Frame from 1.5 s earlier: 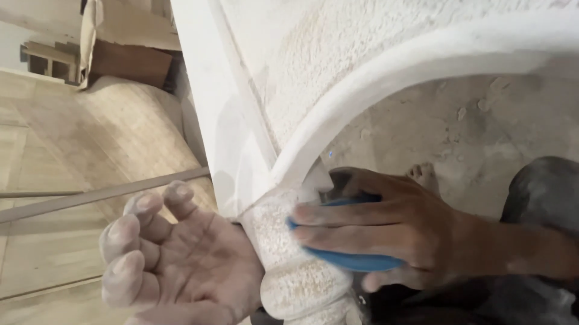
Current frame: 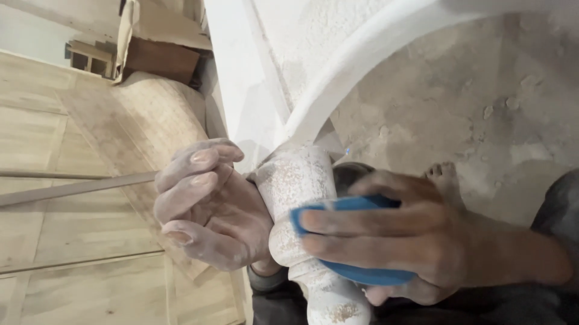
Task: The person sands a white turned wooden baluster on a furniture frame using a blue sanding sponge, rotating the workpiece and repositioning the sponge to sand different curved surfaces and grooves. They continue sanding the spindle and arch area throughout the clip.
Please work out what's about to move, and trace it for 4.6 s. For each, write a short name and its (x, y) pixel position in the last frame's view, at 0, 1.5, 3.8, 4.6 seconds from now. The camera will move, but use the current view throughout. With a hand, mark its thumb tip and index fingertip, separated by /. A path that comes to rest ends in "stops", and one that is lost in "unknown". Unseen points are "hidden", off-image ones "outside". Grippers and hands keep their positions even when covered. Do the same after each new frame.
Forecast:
blue sanding pad: (355, 244) (386, 223) (397, 282) (356, 286)
left hand: (164, 236)/(206, 178) (174, 217)/(202, 165) outside outside
right hand: (382, 301)/(325, 244) (368, 238)/(379, 213) (428, 290)/(412, 229) (390, 285)/(394, 269)

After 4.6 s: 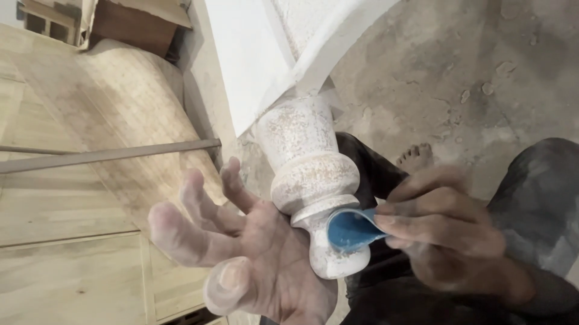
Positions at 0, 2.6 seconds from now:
blue sanding pad: (355, 229) (289, 214)
left hand: outside/(229, 277) (137, 219)/(187, 214)
right hand: (387, 229)/(394, 213) (470, 221)/(437, 192)

